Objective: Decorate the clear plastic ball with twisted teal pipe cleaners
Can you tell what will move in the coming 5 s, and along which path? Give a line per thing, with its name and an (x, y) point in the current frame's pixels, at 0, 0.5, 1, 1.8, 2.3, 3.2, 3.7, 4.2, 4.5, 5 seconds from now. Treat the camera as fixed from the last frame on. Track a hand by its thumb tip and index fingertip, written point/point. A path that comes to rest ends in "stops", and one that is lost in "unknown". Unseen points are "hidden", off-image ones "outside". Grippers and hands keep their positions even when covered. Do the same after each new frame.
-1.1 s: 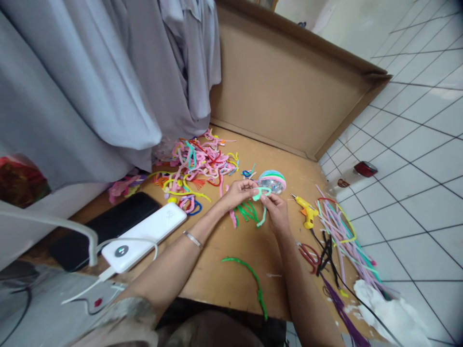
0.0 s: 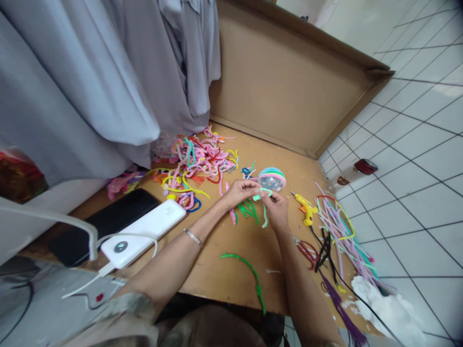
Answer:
mint green twisted pipe cleaner: (260, 195) (257, 192) (258, 192) (256, 191) (257, 193) (253, 178) (258, 189) (261, 196) (263, 198) (266, 200)
left hand: (263, 192)/(261, 192) (260, 187)/(256, 190) (260, 188)/(256, 191) (258, 184)/(253, 191) (261, 187)/(255, 192) (258, 181)/(251, 189) (264, 197)/(261, 197) (264, 204)/(261, 205) (265, 205)/(263, 206) (268, 208)/(265, 208)
right hand: (260, 194)/(259, 194) (262, 191)/(260, 201) (259, 195)/(259, 200) (256, 196)/(255, 196) (258, 196)/(257, 199) (260, 199)/(252, 193) (270, 193)/(264, 193) (269, 191)/(266, 192) stops

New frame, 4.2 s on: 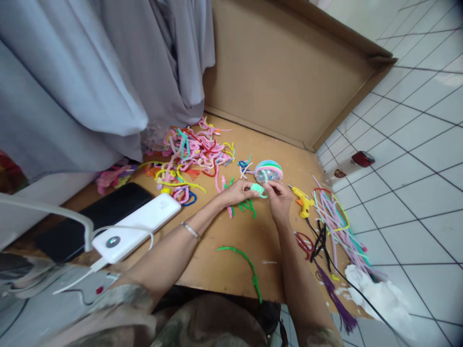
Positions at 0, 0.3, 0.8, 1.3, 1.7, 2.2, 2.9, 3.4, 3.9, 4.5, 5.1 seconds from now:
mint green twisted pipe cleaner: (258, 189) (259, 191) (263, 193) (261, 185) (259, 182) (258, 179) (259, 180) (258, 181) (257, 182) stops
left hand: (261, 197)/(257, 198) (262, 198)/(260, 199) (265, 201)/(261, 201) (263, 191)/(265, 192) (262, 186)/(262, 189) (261, 184)/(265, 185) (258, 180)/(251, 191) (260, 184)/(259, 177) (260, 183)/(258, 182) (261, 183)/(257, 183) (258, 179)/(256, 181)
right hand: (266, 184)/(262, 185) (266, 184)/(264, 184) (268, 185)/(265, 185) (262, 186)/(263, 183) (262, 187)/(257, 185) (259, 185)/(258, 183) (259, 185)/(258, 186) (258, 186)/(257, 186) stops

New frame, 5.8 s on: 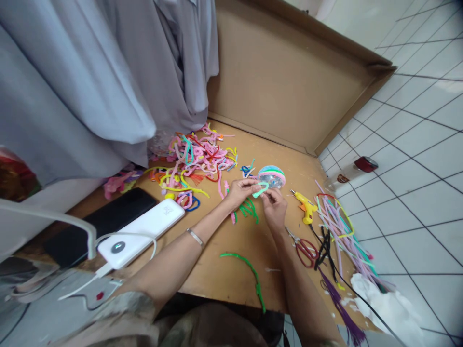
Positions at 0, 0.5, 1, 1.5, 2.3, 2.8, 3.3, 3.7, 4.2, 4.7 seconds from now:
mint green twisted pipe cleaner: (260, 191) (261, 191) (259, 191) (260, 189) (260, 193) (259, 194) (258, 191) (258, 194) (252, 180) (250, 179)

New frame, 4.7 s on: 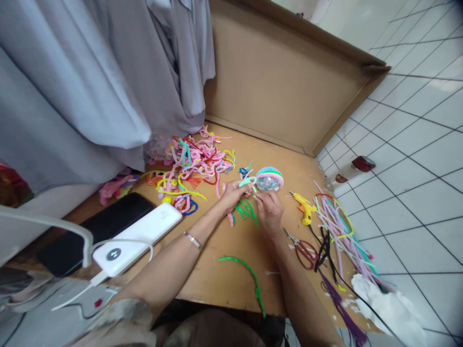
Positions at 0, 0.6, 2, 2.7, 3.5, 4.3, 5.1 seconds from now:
mint green twisted pipe cleaner: (247, 181) (255, 195) (258, 200) stops
left hand: (256, 185)/(250, 190) (260, 202)/(254, 204) (264, 206)/(256, 207) stops
right hand: (258, 198)/(252, 196) (265, 194)/(263, 197) (266, 193)/(265, 195) (264, 194)/(264, 198) (265, 196)/(257, 191) (264, 196)/(260, 191) (264, 196)/(260, 197)

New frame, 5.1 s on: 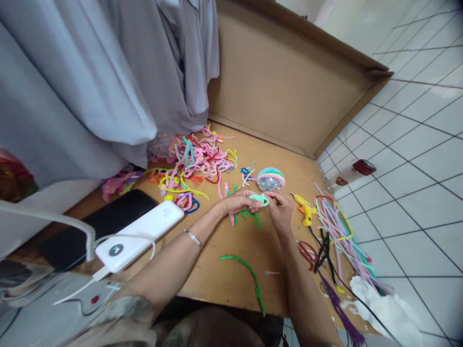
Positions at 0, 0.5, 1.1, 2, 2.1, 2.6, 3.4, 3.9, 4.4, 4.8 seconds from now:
mint green twisted pipe cleaner: (259, 199) (259, 196) (258, 193) (260, 194) (259, 194) (259, 198) (257, 198) (254, 192) stops
left hand: (264, 207)/(258, 207) (264, 204)/(258, 204) (263, 201)/(258, 202) (269, 203)/(261, 196) (268, 202)/(261, 195) (262, 191)/(262, 193) (259, 190)/(258, 196) (254, 186)/(254, 190) (250, 182)/(251, 187) (252, 186)/(252, 190)
right hand: (266, 196)/(262, 197) (264, 197)/(261, 197) (266, 198)/(260, 197) (265, 193)/(265, 197) (265, 193)/(266, 197) (263, 192)/(263, 197) (263, 193)/(261, 196) (257, 193)/(256, 196) (250, 190)/(252, 194) (252, 191)/(254, 196)

